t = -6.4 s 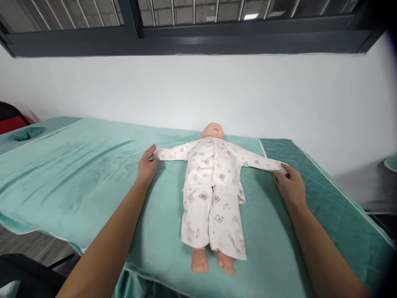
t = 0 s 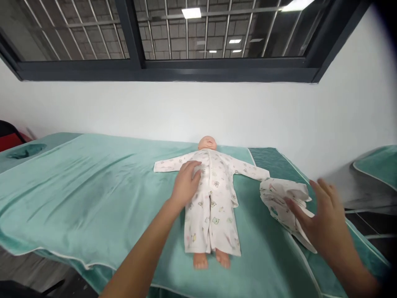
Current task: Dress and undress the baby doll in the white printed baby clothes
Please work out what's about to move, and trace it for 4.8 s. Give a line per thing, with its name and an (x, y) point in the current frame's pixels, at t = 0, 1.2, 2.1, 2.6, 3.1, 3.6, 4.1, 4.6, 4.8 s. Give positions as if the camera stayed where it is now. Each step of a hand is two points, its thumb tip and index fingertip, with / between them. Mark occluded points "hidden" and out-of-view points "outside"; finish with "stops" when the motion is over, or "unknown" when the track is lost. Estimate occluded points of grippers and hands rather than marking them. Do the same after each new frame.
left hand: (199, 170)/(202, 163) (206, 151)/(212, 148) (210, 156)/(211, 156) (210, 158)/(216, 157) (212, 168)/(212, 168) (211, 168)/(212, 166) (212, 169)/(212, 167) (215, 166)/(216, 167) (215, 164)/(220, 165)
right hand: (286, 197)/(301, 181) (217, 154)/(213, 152) (216, 159)/(210, 157) (219, 157)/(217, 160) (214, 167)/(214, 167) (212, 167)/(214, 165) (215, 167)/(213, 163) (218, 162)/(217, 160) (220, 158)/(219, 159)

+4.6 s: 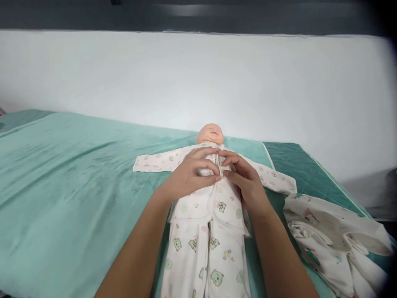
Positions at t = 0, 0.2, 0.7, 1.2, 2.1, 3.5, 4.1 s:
white printed baby shirt: (212, 186) (212, 186) (212, 186) (213, 186) (213, 178) (210, 180) (207, 178)
left hand: (220, 178)/(222, 180) (221, 176)/(229, 177) (210, 168)/(212, 169) (216, 176)/(218, 176) (156, 143)/(153, 144) (175, 156)/(187, 150) (172, 152)/(174, 154)
right hand: (225, 171)/(225, 168) (229, 164)/(227, 165) (219, 176)/(215, 173) (228, 172)/(229, 175) (256, 162)/(259, 155) (240, 159)/(236, 156) (180, 159)/(181, 157)

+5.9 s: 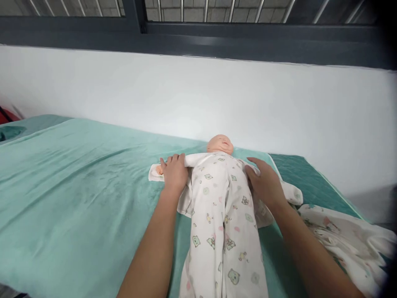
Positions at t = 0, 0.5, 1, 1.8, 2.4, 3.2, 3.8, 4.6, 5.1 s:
baby doll: (220, 203) (224, 200) (215, 200) (209, 200) (213, 204) (231, 204) stops
white printed baby shirt: (223, 188) (260, 194) (261, 198) (260, 196) (226, 188) stops
white printed baby pants: (222, 232) (222, 232) (222, 232) (222, 232) (222, 232) (222, 232) (224, 245) (221, 244) (222, 249)
left hand: (182, 165)/(185, 155) (225, 159)/(235, 158) (261, 178)/(259, 177) (253, 172)/(254, 166) (262, 177)/(261, 165) (207, 177)/(204, 161) (198, 181)/(203, 184) (213, 184)/(207, 175) (209, 184)/(205, 190)
right hand: (247, 166)/(246, 158) (270, 175)/(264, 169) (268, 174)/(265, 173) (282, 176)/(274, 175) (300, 180)/(305, 166) (238, 180)/(237, 164) (260, 187)/(250, 186) (225, 194)/(235, 171) (228, 193)/(242, 190)

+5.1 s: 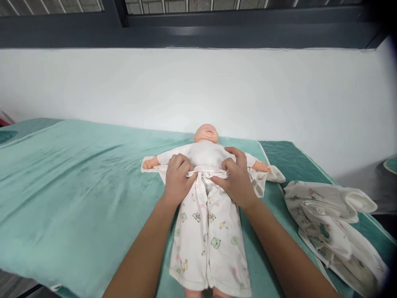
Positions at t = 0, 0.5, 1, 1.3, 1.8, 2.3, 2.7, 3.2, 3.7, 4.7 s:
white printed baby pants: (209, 227) (209, 228) (211, 233) (211, 236) (211, 230) (206, 210) (210, 215) (207, 223) (208, 229) (219, 282)
left hand: (195, 170)/(190, 175) (189, 174)/(186, 176) (187, 181)/(181, 187) (185, 188)/(179, 194) (193, 186)/(188, 187) (196, 174)/(190, 176) (199, 197)/(194, 202) (200, 210)/(196, 215) outside/(198, 228) outside/(214, 292)
right hand: (213, 176)/(224, 172) (232, 180)/(229, 181) (231, 183)/(231, 184) (229, 192)/(234, 196) (225, 213)/(229, 190) (227, 189)/(229, 187) (231, 192)/(231, 189) (227, 214)/(231, 219) (223, 276)/(226, 242) outside/(235, 268)

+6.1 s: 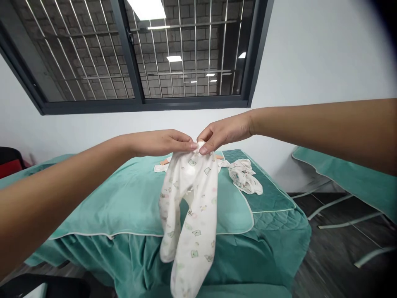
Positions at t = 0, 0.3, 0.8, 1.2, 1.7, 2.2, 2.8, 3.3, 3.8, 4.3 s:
baby doll: (194, 166) (194, 166) (194, 166) (194, 166) (194, 166) (192, 162) (157, 160) (137, 163) stops
white printed baby shirt: (220, 164) (220, 164) (220, 164) (220, 164) (220, 164) (220, 164) (220, 164) (220, 164) (170, 162) (181, 150)
white printed baby pants: (190, 207) (203, 197) (182, 170) (161, 179) (172, 189) (170, 196) (170, 196) (170, 196) (170, 196) (179, 175)
left hand: (196, 151)/(187, 152) (195, 157)/(184, 157) (176, 129)/(172, 129) (158, 153)/(158, 160) (174, 184)/(175, 180) (188, 159)/(188, 162) (151, 160)/(155, 164) (131, 166)/(134, 171) (138, 162)/(136, 165) (174, 168)/(176, 160)
right hand: (202, 157)/(201, 158) (225, 166)/(222, 164) (178, 139)/(181, 146) (168, 169)/(167, 166) (196, 155)/(196, 151) (191, 145)/(197, 147) (163, 148)/(167, 150) (148, 153)/(152, 154) (185, 162)/(189, 162) (186, 155)/(185, 156)

